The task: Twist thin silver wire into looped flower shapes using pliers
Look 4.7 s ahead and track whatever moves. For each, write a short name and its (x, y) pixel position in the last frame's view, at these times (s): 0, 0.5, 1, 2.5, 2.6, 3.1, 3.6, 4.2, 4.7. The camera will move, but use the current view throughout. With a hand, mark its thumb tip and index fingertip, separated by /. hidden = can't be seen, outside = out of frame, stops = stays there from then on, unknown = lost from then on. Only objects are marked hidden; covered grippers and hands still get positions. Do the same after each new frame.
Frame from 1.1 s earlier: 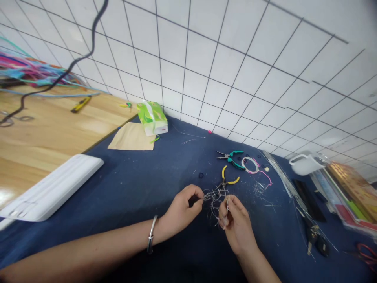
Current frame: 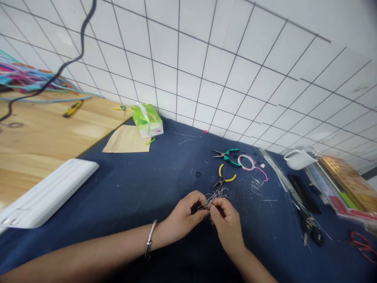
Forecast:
right hand: (212, 206)/(211, 209) (222, 204)/(220, 206) (213, 211)/(208, 213) (214, 209)/(213, 213) (214, 210)/(213, 213) (215, 208)/(213, 212) (216, 208)/(215, 212) (211, 223)/(203, 217) (210, 220)/(211, 222)

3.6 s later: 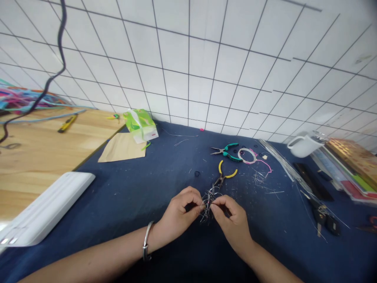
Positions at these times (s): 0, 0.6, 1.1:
right hand: (214, 206)/(213, 210) (210, 223)/(199, 217) (208, 220)/(209, 221)

